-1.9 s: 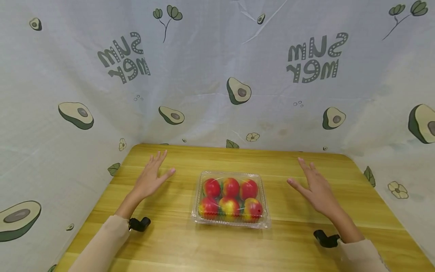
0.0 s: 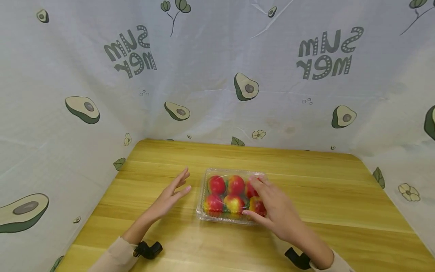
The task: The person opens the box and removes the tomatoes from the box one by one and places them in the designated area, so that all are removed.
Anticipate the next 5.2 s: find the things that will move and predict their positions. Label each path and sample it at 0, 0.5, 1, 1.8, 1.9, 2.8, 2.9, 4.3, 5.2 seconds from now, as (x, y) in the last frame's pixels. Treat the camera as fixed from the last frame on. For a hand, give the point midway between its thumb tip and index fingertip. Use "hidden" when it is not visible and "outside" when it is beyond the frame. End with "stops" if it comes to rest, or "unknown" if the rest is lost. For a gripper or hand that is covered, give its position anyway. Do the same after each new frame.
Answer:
left hand: (195, 178) (199, 184) (201, 187) (203, 188) (204, 188) (206, 191) (206, 191) (205, 206) (207, 210)
right hand: (254, 196) (243, 205) (236, 209) stops

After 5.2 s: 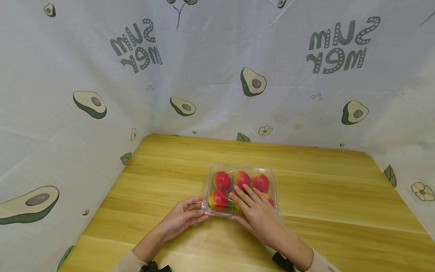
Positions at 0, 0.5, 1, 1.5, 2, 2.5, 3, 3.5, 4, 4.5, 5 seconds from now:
right hand: (239, 208) (238, 207) (239, 207) (238, 207) (240, 205) (240, 205) (240, 202) (242, 199) (246, 187) (251, 179) (257, 168)

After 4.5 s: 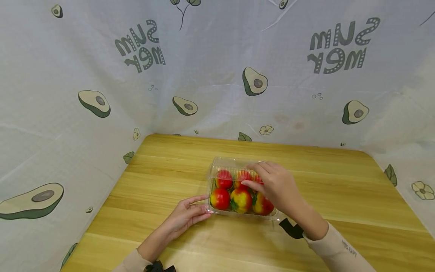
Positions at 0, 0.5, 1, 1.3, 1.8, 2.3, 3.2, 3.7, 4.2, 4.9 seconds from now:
clear plastic clamshell box: (243, 188) (243, 187) (243, 185) (244, 184) (244, 182) (244, 180) (244, 178) stops
right hand: (253, 176) (260, 166) (269, 162) (276, 157) (284, 147) (289, 141) (288, 128) (286, 126) (282, 125) (282, 128)

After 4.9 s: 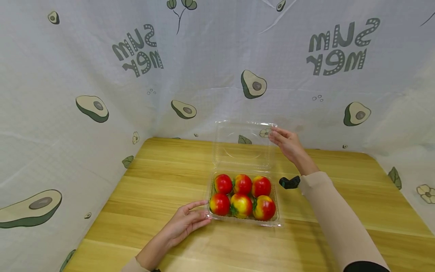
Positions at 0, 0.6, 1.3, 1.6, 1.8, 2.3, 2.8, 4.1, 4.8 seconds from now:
left hand: (214, 211) (214, 210) (214, 211) (214, 211) (214, 210) (214, 210) (214, 210) (206, 192) (208, 184)
right hand: (281, 130) (281, 137) (278, 143) (278, 146) (278, 148) (277, 151) (277, 154) (287, 152) (291, 154)

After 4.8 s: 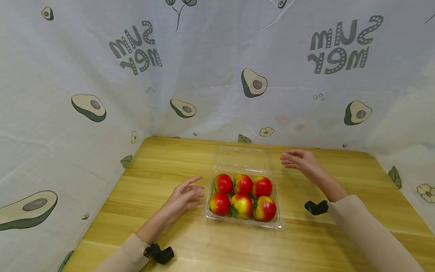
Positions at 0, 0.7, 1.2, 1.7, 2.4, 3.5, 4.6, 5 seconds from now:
left hand: (208, 184) (214, 180) (217, 181) stops
right hand: (292, 154) (292, 164) (286, 179) (280, 192) (276, 200) (273, 208) stops

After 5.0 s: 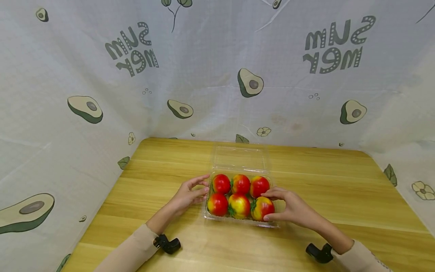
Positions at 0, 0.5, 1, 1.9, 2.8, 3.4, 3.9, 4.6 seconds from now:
red and yellow tomato: (263, 209) (263, 209) (264, 207) (265, 204) (269, 195) (273, 190) (277, 185) (284, 177)
right hand: (270, 209) (270, 208) (271, 207) (276, 202) (281, 193) (287, 188) (292, 184) (301, 177)

